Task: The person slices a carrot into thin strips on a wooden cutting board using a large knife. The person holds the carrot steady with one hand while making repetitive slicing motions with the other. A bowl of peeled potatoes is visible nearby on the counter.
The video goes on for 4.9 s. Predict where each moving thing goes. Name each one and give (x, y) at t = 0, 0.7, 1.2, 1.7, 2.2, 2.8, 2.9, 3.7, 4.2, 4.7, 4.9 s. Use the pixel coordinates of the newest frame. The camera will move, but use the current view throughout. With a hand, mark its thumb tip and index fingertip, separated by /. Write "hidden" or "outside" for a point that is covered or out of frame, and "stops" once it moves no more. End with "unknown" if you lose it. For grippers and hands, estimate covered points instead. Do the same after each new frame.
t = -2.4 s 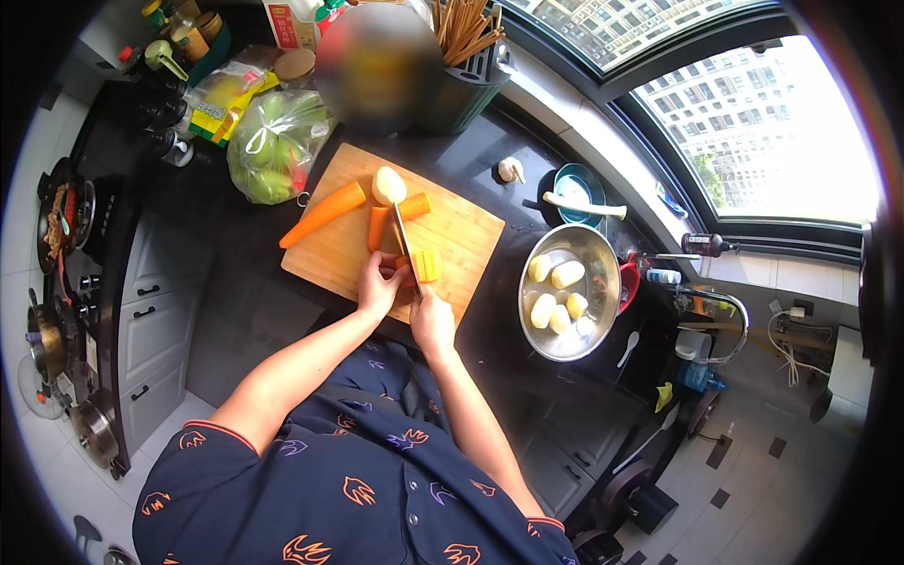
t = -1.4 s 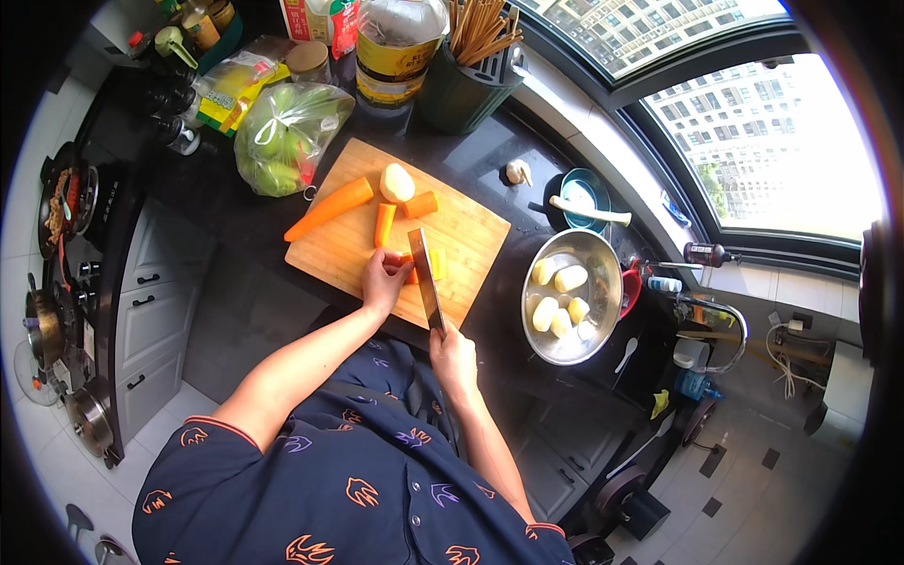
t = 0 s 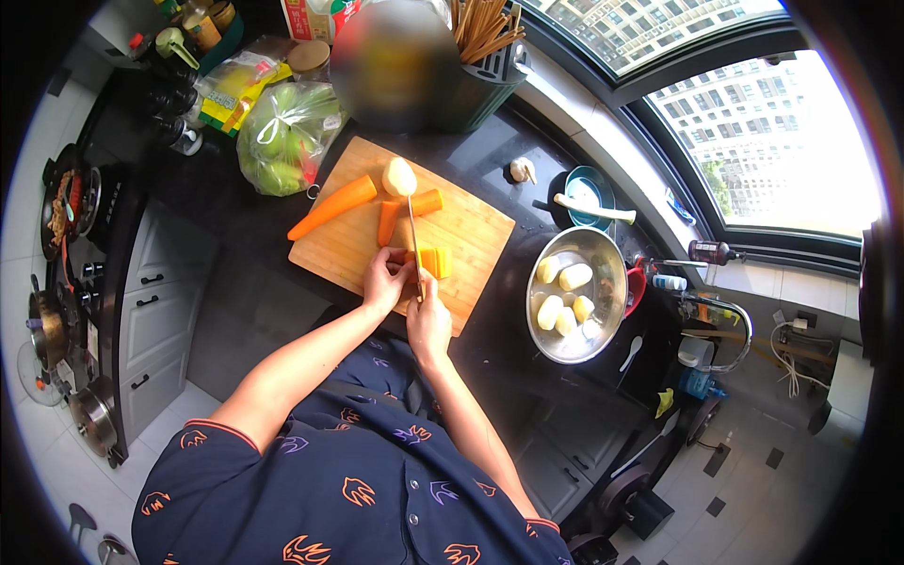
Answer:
steel cleaver: (415, 249) (430, 263) (428, 274) (429, 273) (425, 263) (417, 252) (412, 239) (434, 261) (428, 273) (423, 259) (422, 254)
right hand: (415, 297)/(425, 275) (433, 312)/(437, 311) (435, 324)/(438, 323) (436, 321)/(440, 321) (434, 311)/(437, 313) (425, 298)/(429, 296) (419, 287)/(423, 282) (439, 310)/(441, 312) (437, 322)/(440, 323) (433, 307)/(435, 307) (431, 302)/(433, 304)

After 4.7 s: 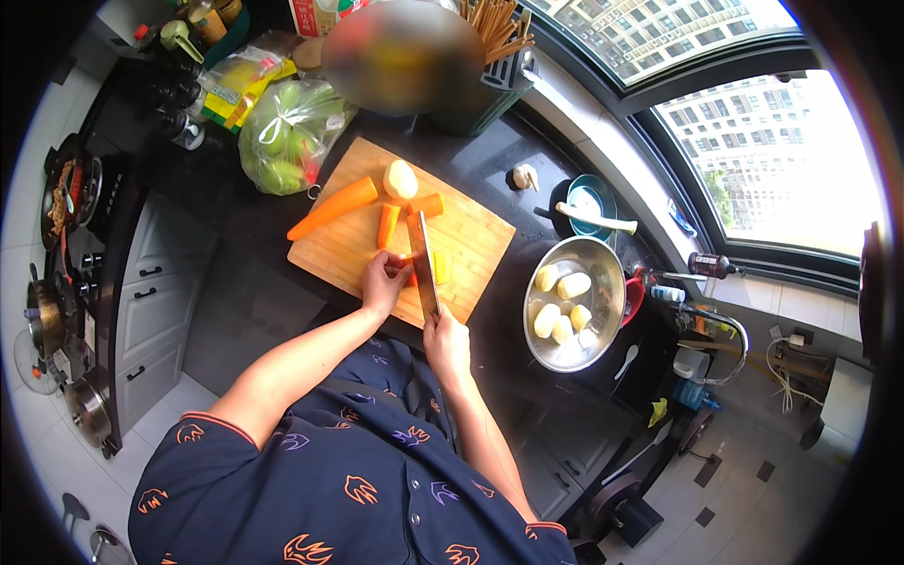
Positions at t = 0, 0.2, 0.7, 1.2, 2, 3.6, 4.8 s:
steel cleaver: (422, 264) (421, 259) (412, 244) (422, 256) (426, 277) (420, 261) (434, 279)
carrot chunk in thin slices: (414, 270) (432, 269) (429, 266) (432, 268) (414, 270) (434, 267) (416, 270)
right hand: (430, 313)/(432, 312) (428, 308)/(430, 309) (415, 290)/(419, 277) (427, 303)/(430, 300) (434, 325)/(436, 327) (426, 311)/(430, 311) (437, 326)/(439, 328)

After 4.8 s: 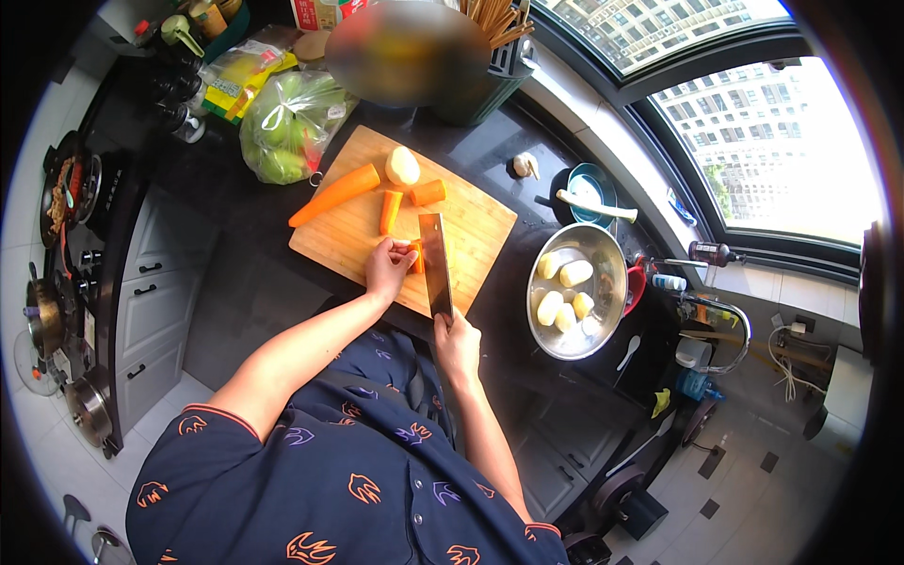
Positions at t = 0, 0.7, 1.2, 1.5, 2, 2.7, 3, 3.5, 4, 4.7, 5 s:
steel cleaver: (436, 266) (437, 265) (433, 258) (429, 254) (422, 243) (433, 243) (438, 254) (436, 259) (431, 253) (420, 243) (422, 241)
carrot chunk in thin slices: (418, 258) (418, 259) (415, 261) (414, 259) (440, 255) (419, 260) (419, 258) (418, 260) (414, 260) (440, 256) (442, 256)
right hand: (441, 313)/(442, 315) (441, 314)/(444, 314) (435, 307)/(440, 307) (430, 300)/(436, 300) (423, 289)/(428, 287) (435, 291)/(438, 291) (440, 302)/(443, 302) (438, 306)/(441, 307) (430, 297)/(435, 299) (421, 288)/(425, 286) (429, 287)/(432, 286)

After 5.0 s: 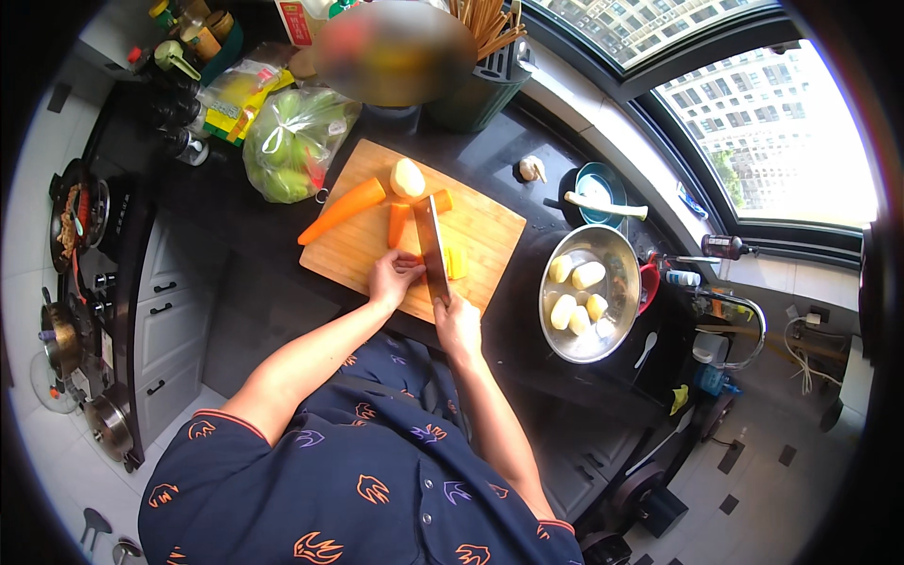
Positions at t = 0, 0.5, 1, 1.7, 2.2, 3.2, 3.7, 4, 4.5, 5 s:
steel cleaver: (431, 251) (499, 265) (485, 285) (491, 276) (486, 281) (471, 270) (475, 278) (481, 279) (483, 287) (489, 283)
carrot chunk in thin slices: (452, 264) (444, 265) (441, 265) (430, 264) (433, 261) (429, 268) (434, 265) (436, 267) (444, 266) (453, 262)
left hand: (424, 267)/(414, 260) (439, 293)/(440, 240) (419, 292)/(426, 240) (401, 286)/(393, 247) (403, 274)/(405, 236) (413, 280)/(409, 265) (423, 281)/(420, 241) (424, 290)/(425, 247) (439, 289)/(441, 245) (451, 280)/(459, 245)
right hand: (440, 297)/(443, 296) (483, 312)/(481, 313) (462, 329)/(459, 332) (482, 325)/(483, 321) (480, 330)/(480, 326) (467, 319)/(468, 318) (469, 324)/(469, 323) (470, 324)/(468, 325) (472, 332)/(473, 330) (478, 326)/(476, 330)

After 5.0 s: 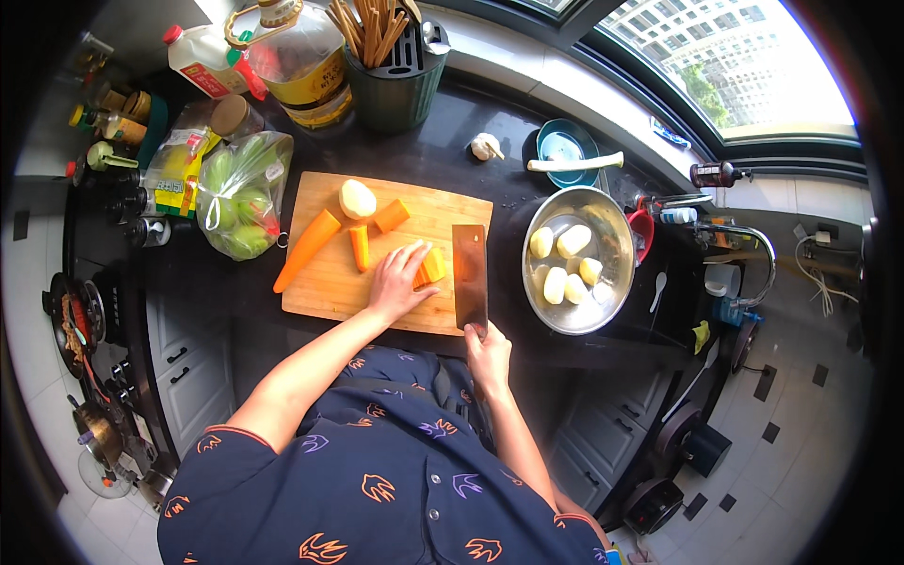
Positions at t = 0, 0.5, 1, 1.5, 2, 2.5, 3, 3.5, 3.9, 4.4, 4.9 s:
steel cleaver: (470, 278) (468, 278) (466, 279) (467, 283) (460, 278) (473, 300) (487, 316) (474, 298) (468, 284) (475, 281) (471, 272)
carrot chunk in thin slices: (429, 267) (427, 268) (422, 270) (424, 272) (416, 265) (419, 273) (414, 276) (416, 272) (419, 275) (422, 267) (416, 278)
left hand: (432, 285)/(430, 249) (436, 281)/(434, 245) (430, 284)/(431, 250) (431, 282)/(432, 257) (428, 287)/(429, 264) (425, 292)/(431, 264) (424, 289)/(424, 268) (425, 283)/(428, 264) (428, 282)/(429, 262) (432, 275)/(430, 257) (426, 283)/(426, 266)
right hand: (469, 325)/(469, 328) (470, 326)/(472, 323) (470, 326)/(472, 322) (469, 331)/(470, 328) (463, 326)/(465, 323) (460, 346)/(464, 344) (466, 357)/(467, 356) (462, 342)/(464, 341) (462, 327)/(465, 323) (468, 319)/(467, 320) (465, 310)/(467, 301)

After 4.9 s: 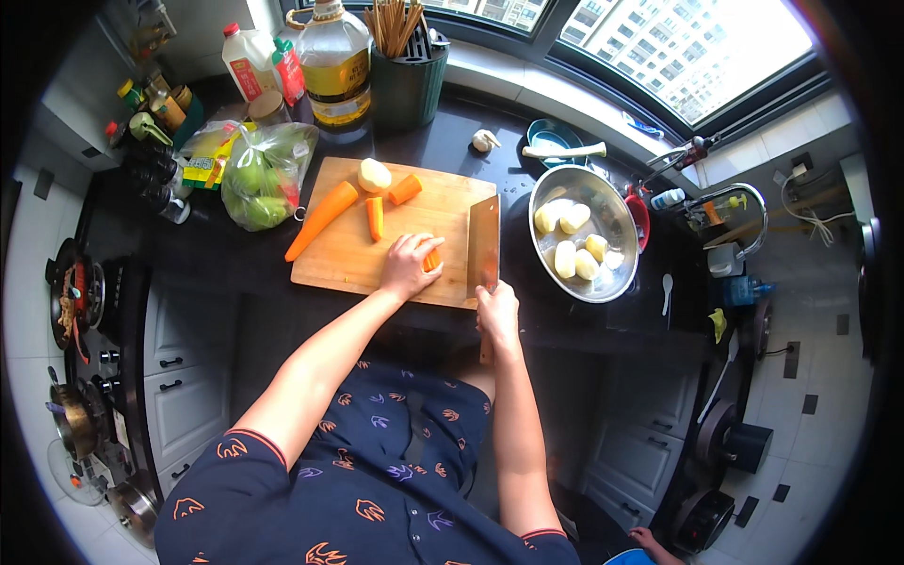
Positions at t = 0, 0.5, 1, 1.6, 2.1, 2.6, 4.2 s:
steel cleaver: (483, 249) (475, 249) (461, 257) (460, 258) (452, 255) (435, 266) (440, 273)
left hand: (439, 264)/(439, 245) (440, 271)/(438, 234) (434, 292)/(437, 248) (424, 291)/(433, 255) (417, 277)/(435, 257) (418, 274)/(424, 262) (423, 274)/(425, 262)
right hand: (481, 287)/(481, 283) (477, 289)/(479, 288) (474, 299)/(475, 300) (474, 299)/(477, 301) (469, 300)/(470, 295) (459, 313)/(463, 297) (471, 322)/(470, 309)

